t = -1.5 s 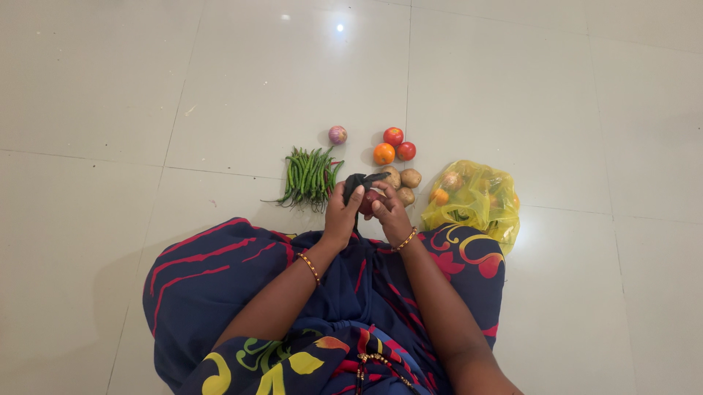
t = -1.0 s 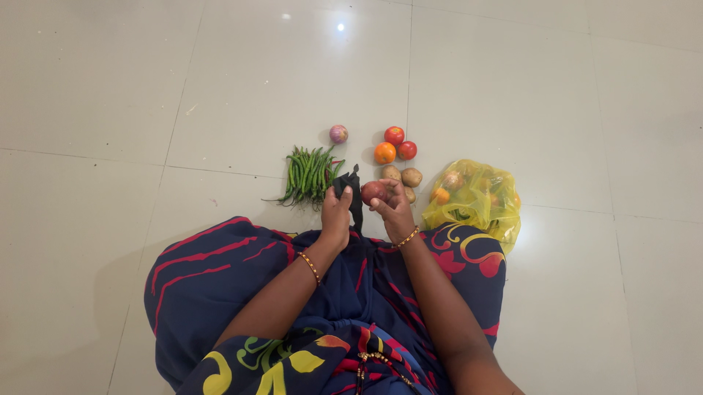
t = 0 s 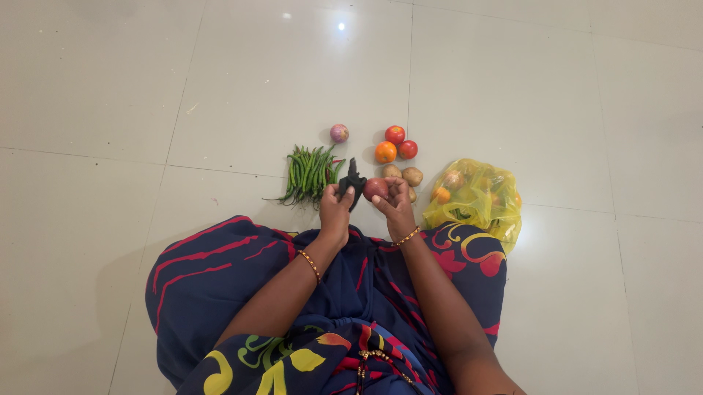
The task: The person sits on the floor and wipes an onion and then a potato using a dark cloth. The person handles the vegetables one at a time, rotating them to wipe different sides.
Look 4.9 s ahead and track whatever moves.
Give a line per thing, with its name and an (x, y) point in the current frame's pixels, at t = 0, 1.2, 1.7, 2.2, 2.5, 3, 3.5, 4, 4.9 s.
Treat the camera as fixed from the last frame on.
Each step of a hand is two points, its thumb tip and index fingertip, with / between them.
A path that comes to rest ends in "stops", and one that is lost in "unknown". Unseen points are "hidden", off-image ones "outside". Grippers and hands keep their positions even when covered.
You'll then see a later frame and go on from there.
left hand: (352, 188)/(348, 187) (339, 187)/(339, 180) (356, 193)/(348, 185) (358, 189)/(353, 182) (369, 199)/(369, 190) (366, 194)/(369, 189) (364, 192)/(363, 183) (366, 194)/(365, 192) (371, 197)/(366, 179)

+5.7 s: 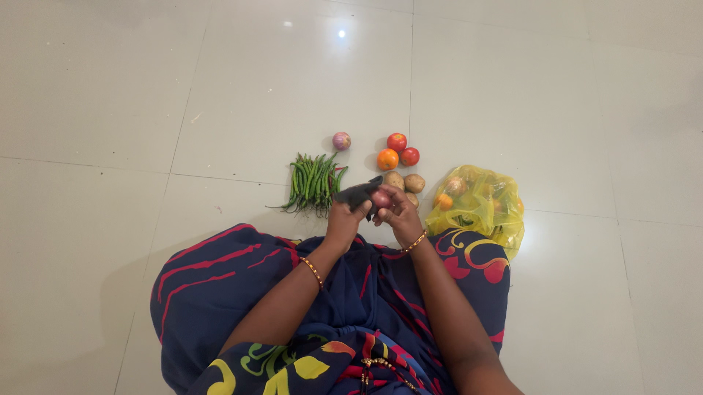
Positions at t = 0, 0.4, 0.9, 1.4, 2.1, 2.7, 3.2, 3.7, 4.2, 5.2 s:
dark cloth: (359, 194) (365, 196) (365, 194) (365, 196) (370, 200) (368, 202) (365, 200) (364, 196) (365, 198) (375, 203)
left hand: (372, 202)/(370, 189) (377, 208)/(376, 186) (375, 208)/(375, 183) (378, 209)/(376, 185) (376, 210)/(375, 187) (375, 207)/(372, 193) (370, 197)/(367, 200) (371, 207)/(360, 198) (375, 209)/(366, 199) (383, 218)/(377, 194)
right hand: (379, 210)/(381, 186) (397, 198)/(380, 191) (396, 201)/(384, 190) (402, 200)/(377, 190) (386, 207)/(380, 191) (401, 203)/(382, 194) (386, 210)/(383, 193) (371, 219)/(383, 191) (401, 202)/(380, 196) (393, 199)/(377, 197)

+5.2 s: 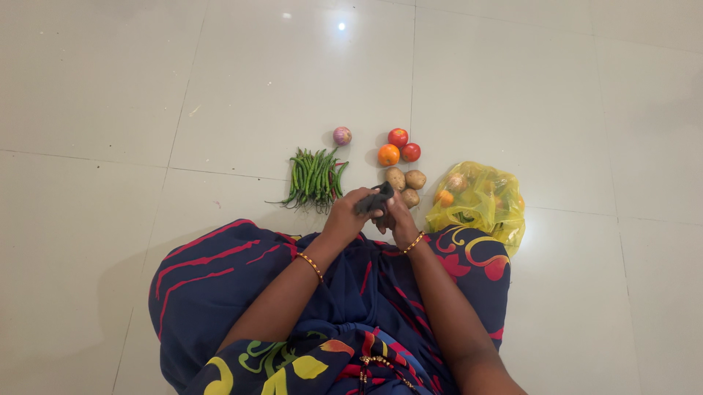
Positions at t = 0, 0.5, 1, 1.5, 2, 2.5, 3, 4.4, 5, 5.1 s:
right hand: (393, 196)/(377, 194) (397, 194)/(388, 207) (392, 198)/(385, 191) (393, 202)/(380, 193) (402, 197)/(383, 196) (386, 210)/(383, 190) (378, 212)/(384, 182) (381, 210)/(386, 181) (384, 214)/(386, 182) (382, 215)/(391, 185)

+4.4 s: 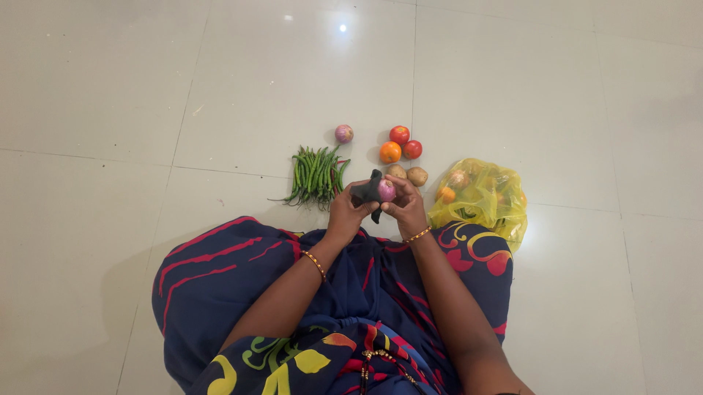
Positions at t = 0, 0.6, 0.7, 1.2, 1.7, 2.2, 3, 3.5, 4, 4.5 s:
left hand: (379, 204)/(371, 183) (377, 205)/(373, 193) (378, 206)/(374, 192) (372, 195)/(369, 187) (370, 201)/(369, 190) (372, 206)/(369, 198) (371, 203)/(362, 195) (373, 206)/(367, 195) (363, 206)/(360, 186) (365, 204)/(366, 194)

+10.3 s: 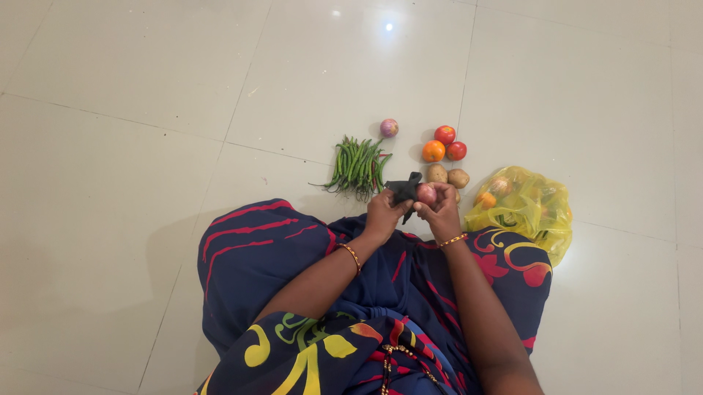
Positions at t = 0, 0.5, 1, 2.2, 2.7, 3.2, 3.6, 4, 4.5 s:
left hand: (412, 201)/(408, 194) (399, 192)/(399, 188) (410, 201)/(408, 192) (405, 197)/(405, 190) (411, 205)/(407, 197) (403, 200)/(402, 193) (405, 202)/(405, 193) (404, 200)/(404, 193) (411, 208)/(409, 203)

